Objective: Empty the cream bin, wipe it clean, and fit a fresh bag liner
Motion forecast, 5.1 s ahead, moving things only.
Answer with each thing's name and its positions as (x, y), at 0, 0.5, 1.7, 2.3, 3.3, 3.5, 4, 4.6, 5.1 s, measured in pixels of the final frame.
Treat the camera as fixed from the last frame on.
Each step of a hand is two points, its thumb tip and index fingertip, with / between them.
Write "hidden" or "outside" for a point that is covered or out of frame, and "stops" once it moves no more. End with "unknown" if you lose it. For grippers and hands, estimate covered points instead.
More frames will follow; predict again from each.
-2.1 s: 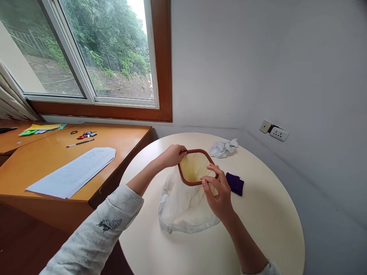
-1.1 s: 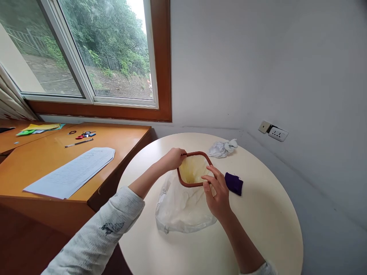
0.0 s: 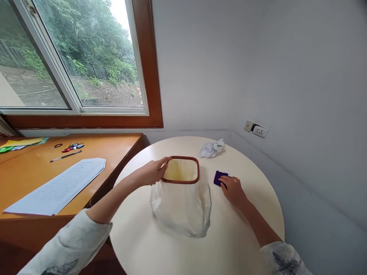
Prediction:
cream plastic bin: (181, 184) (181, 183) (229, 160) (236, 165) stops
brown bin rim ring: (180, 170) (181, 169) (231, 152) (237, 152) stops
translucent white bag liner: (181, 204) (182, 201) (227, 173) (234, 174) (231, 174) stops
dark purple cloth: (221, 179) (221, 178) (248, 200) (249, 200) (254, 203) stops
left hand: (166, 167)/(170, 163) (165, 179)/(169, 175) (247, 163)/(244, 163) (241, 165)/(243, 154) (170, 209)/(173, 190) unknown
right hand: (224, 182)/(218, 180) (223, 185)/(220, 179) (254, 206)/(245, 199) (260, 207)/(249, 200) (193, 205)/(190, 190) (193, 205)/(190, 190) unknown

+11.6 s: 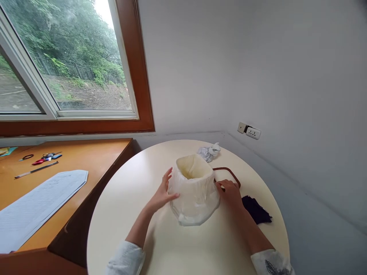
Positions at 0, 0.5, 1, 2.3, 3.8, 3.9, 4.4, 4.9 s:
translucent white bag liner: (194, 194) (192, 195) (187, 191) (189, 170) (176, 198) (174, 200) (131, 139) (151, 178)
left hand: (179, 192)/(171, 168) (170, 191)/(167, 196) (163, 179)/(163, 182) (152, 171)/(154, 152) (180, 212)/(180, 204) (175, 209)/(176, 202) (121, 150)/(121, 139) (128, 205)/(139, 189)
right hand: (218, 183)/(216, 185) (216, 190)/(215, 190) (216, 186)/(214, 188) (230, 164)/(234, 150) (185, 239)/(176, 236) (200, 205)/(193, 197) (204, 181)/(206, 178) (203, 182)/(205, 179)

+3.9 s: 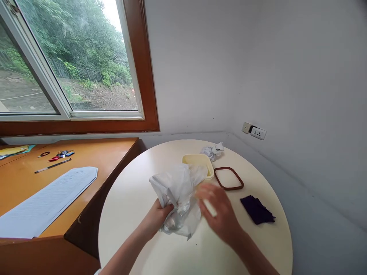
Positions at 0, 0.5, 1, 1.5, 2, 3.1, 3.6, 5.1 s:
cream plastic bin: (199, 169) (196, 174) (197, 174) (194, 175) (191, 168) (188, 147) stops
translucent white bag liner: (178, 196) (136, 138) (152, 176) (144, 178) (141, 176) (146, 165) stops
knotted white trash bag: (213, 152) (213, 152) (213, 152) (213, 152) (213, 152) (210, 152) (212, 153) (191, 178)
left hand: (179, 204)/(179, 198) (130, 148)/(130, 138) (135, 200)/(145, 185) (167, 179)/(167, 169) (160, 179)/(157, 170) (195, 195)/(198, 190) (201, 191)/(199, 178) (195, 159)/(194, 162)
right hand: (202, 201)/(196, 193) (207, 179)/(208, 176) (206, 180)/(207, 177) (204, 181)/(207, 177) (200, 174)/(201, 169) (215, 155)/(215, 150) (221, 144)/(221, 144) (204, 160)/(200, 157)

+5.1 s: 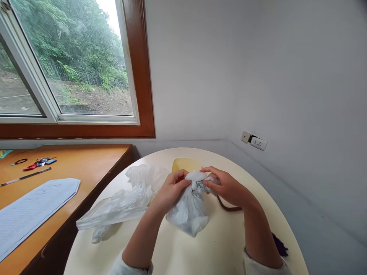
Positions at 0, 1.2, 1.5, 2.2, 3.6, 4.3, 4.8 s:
knotted white trash bag: (189, 206) (181, 210) (182, 203) (165, 204) (174, 207) (166, 202) (174, 215)
left hand: (194, 180)/(193, 183) (185, 184)/(188, 177) (180, 182)/(182, 179) (172, 176)/(173, 166) (172, 171)/(171, 177) (165, 178)/(169, 182) (176, 185)/(187, 180)
right hand: (206, 182)/(200, 176) (224, 159)/(223, 166) (222, 161)/(222, 169) (215, 165)/(212, 165) (202, 186)/(201, 193) (205, 171)/(199, 160) (202, 189)/(200, 200)

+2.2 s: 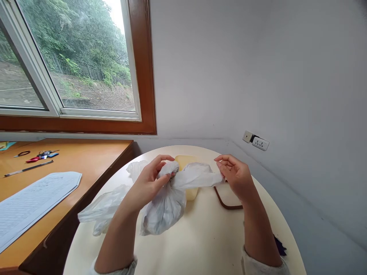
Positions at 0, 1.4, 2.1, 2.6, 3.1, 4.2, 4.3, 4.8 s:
cream plastic bin: (188, 176) (188, 176) (188, 176) (188, 176) (188, 176) (186, 191) stops
knotted white trash bag: (167, 200) (176, 203) (167, 199) (177, 211) (202, 231) (191, 156) (192, 156) (192, 159)
left hand: (174, 173)/(176, 163) (174, 168)/(173, 174) (167, 174)/(171, 178) (178, 182)/(189, 177) (188, 182)/(196, 174) (184, 184)/(182, 180) (184, 182)/(182, 178) (182, 178)/(180, 178)
right hand: (218, 163)/(214, 162) (204, 184)/(202, 191) (207, 169)/(201, 157) (204, 186)/(202, 198) (212, 201)/(227, 226) (205, 136)/(203, 142) (206, 136)/(204, 141) (202, 141)/(200, 145)

